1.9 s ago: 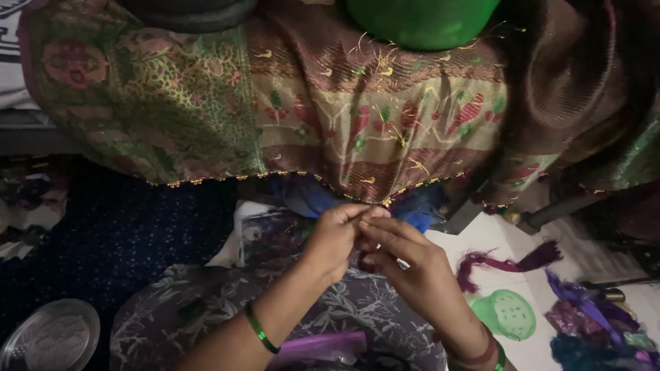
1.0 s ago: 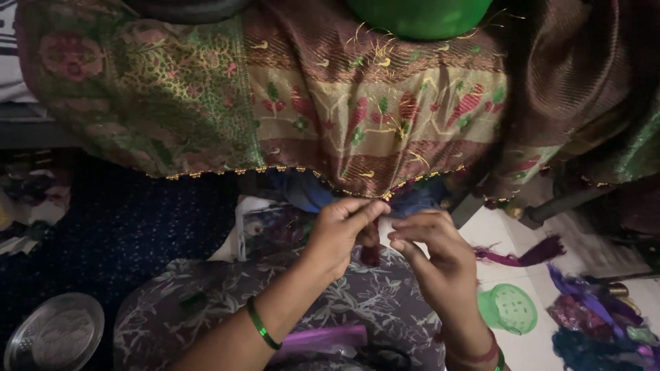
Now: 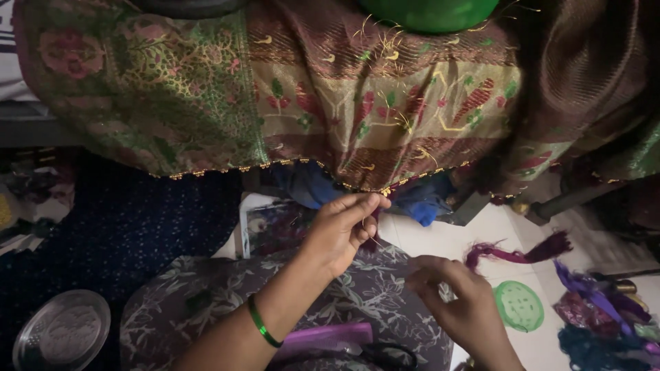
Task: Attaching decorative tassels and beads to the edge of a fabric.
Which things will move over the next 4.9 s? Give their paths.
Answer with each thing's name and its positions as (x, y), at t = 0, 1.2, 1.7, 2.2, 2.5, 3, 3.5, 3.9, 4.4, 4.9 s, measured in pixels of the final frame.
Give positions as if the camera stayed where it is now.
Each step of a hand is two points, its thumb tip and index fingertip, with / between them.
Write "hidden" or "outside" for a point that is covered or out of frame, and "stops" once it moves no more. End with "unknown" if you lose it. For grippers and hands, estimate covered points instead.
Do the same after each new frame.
maroon silk thread bundle: (371, 232) (377, 222) (377, 225) (374, 233) (380, 221) (376, 231) (377, 223) (379, 221) (375, 217) (373, 223)
right hand: (419, 284)/(419, 268) (437, 254)/(437, 239) (383, 265)/(384, 256) (409, 284)/(408, 283) (402, 260)/(399, 261) (381, 250)/(388, 267) (378, 252)/(378, 256) (372, 251)/(376, 262) (384, 261)/(392, 278) (369, 247)/(389, 228)

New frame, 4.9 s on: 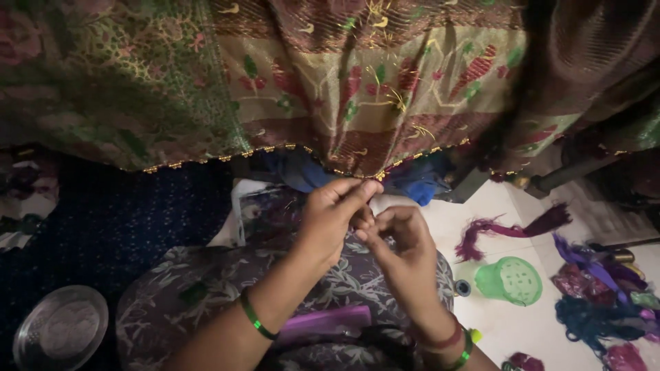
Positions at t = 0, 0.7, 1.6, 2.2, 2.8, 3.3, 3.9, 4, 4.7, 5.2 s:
brown and green brocade saree: (330, 74) (340, 76) (343, 64) (353, 68) (348, 76) (356, 76) (352, 80) (354, 77) (349, 82) (345, 75)
maroon silk thread bundle: (367, 211) (350, 221) (353, 200) (353, 219) (341, 202) (359, 228) (343, 204) (350, 197) (380, 215) (375, 218)
left hand: (368, 186)/(377, 191) (366, 183)/(373, 193) (358, 189)/(365, 184) (372, 192)/(374, 190) (364, 197)/(358, 192) (374, 198)/(375, 196) (367, 199)/(356, 195) (354, 192)/(352, 192) (387, 198)/(381, 194) (387, 201)/(379, 197)
right hand: (364, 236)/(384, 216) (435, 224)/(430, 214) (352, 185)/(343, 173) (381, 182)/(379, 168) (375, 191)/(352, 178) (383, 201)/(379, 185) (372, 195)/(353, 180) (362, 182)/(353, 174) (399, 187)/(393, 186) (392, 187)/(386, 188)

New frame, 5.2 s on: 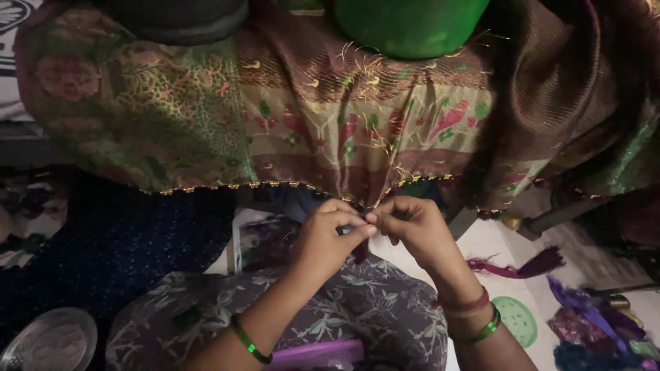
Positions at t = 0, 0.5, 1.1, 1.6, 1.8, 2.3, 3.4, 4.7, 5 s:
maroon silk thread bundle: (361, 245) (355, 232) (359, 238) (361, 230) (356, 234) (356, 242) (356, 233) (348, 246) (343, 237)
left hand: (371, 230)/(364, 226) (366, 232)/(363, 227) (369, 225)/(365, 220) (360, 223)/(357, 217) (363, 227)/(361, 226) (366, 241)/(366, 234) (352, 223)/(359, 212) (360, 225)/(358, 223) (346, 223)/(341, 217)
right hand: (377, 217)/(372, 217) (373, 222)/(371, 218) (374, 222)/(372, 213) (375, 224)/(367, 211) (376, 230)/(374, 220) (385, 215)/(389, 209) (382, 226)/(385, 220) (371, 218)/(370, 206) (364, 229)/(351, 211)

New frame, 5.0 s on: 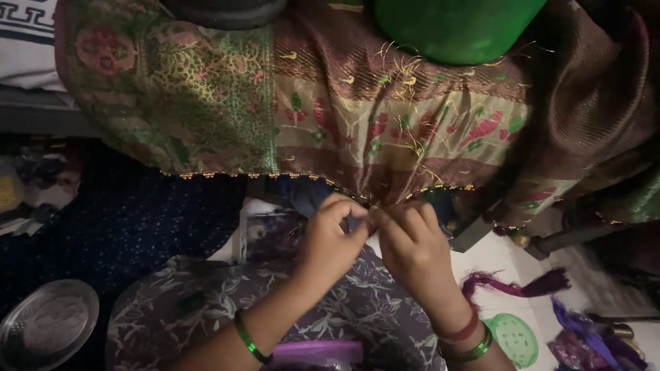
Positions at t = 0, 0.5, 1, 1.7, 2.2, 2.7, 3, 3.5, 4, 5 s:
brown and green brocade saree: (361, 111) (390, 112) (393, 118) (371, 124) (389, 122) (368, 107) (361, 101) (356, 105) stops
maroon silk thread bundle: (363, 235) (382, 244) (374, 244) (377, 230) (377, 244) (377, 217) (368, 235) (368, 220) (367, 215) (370, 228)
black-handled scissors: hidden hidden hidden (372, 356) outside (435, 326) (436, 278) (438, 270) (471, 283) (468, 286)
thin gold thread: hidden hidden (396, 218) (395, 210) (395, 206) (376, 212) (365, 216) (369, 204) hidden hidden
left hand: (367, 221)/(363, 215) (391, 225)/(387, 219) (381, 219)/(374, 216) (387, 223)/(385, 221) (392, 218)/(389, 214) (373, 200)/(368, 201) (363, 202)/(360, 205) (358, 209)/(356, 209) (380, 185)/(385, 184) (382, 196)/(389, 195)
right hand: (386, 228)/(376, 209) (405, 230)/(404, 219) (405, 229)/(408, 226) (387, 266)/(386, 258) outside outside (464, 330)/(464, 328) (459, 322)/(467, 322) (496, 333)/(501, 330) (493, 337)/(491, 319)

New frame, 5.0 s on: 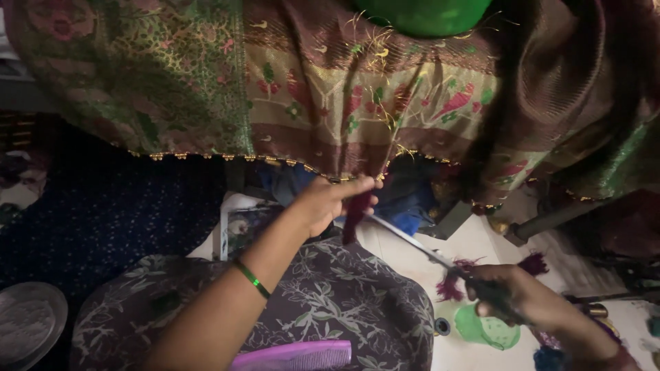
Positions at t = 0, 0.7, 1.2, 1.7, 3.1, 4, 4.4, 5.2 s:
brown and green brocade saree: (338, 88) (338, 88) (323, 111) (323, 111) (323, 111) (323, 111) (310, 114) (318, 117)
maroon silk thread bundle: (355, 214) (355, 217) (344, 237) (297, 314) hidden (375, 251) (307, 237) hidden
black-handled scissors: (450, 267) (440, 224) (427, 258) (367, 345) (335, 333) stops
left hand: (365, 182)/(372, 182) (360, 204)/(370, 207) (348, 223)/(355, 227) (272, 320)/(281, 328) (221, 216)/(231, 215) (308, 200)/(305, 190) (300, 211)/(303, 207) (302, 225)/(300, 217)
right hand: (475, 314)/(473, 299) (451, 260)/(457, 232) (457, 289)/(447, 272) (406, 330)/(394, 323) (446, 235)/(448, 227) (382, 235)/(383, 230) (322, 224)/(323, 224) (338, 235)/(333, 232)

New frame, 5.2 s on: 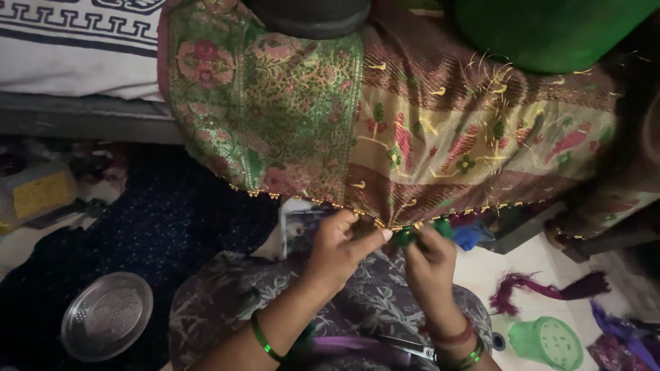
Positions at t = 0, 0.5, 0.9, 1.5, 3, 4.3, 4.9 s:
brown and green brocade saree: (433, 129) (434, 131) (433, 127) (447, 127) (458, 119) (420, 176) (422, 167)
maroon silk thread bundle: hidden hidden (360, 261) (377, 248) (432, 265) (375, 231) (378, 222)
black-handled scissors: (425, 352) (425, 352) (425, 352) (425, 352) (425, 352) (441, 341) (460, 335)
left hand: (386, 234)/(383, 226) (384, 238)/(380, 228) (379, 223)/(381, 238) (380, 221)/(388, 227) (380, 222)/(385, 215) (396, 201)/(379, 207) (390, 189)/(391, 193)
right hand: (411, 244)/(406, 240) (414, 240)/(411, 236) (389, 234)/(390, 222) (407, 221)/(411, 212) (570, 309)/(545, 304) (442, 334)/(436, 320) (394, 346)/(381, 326)

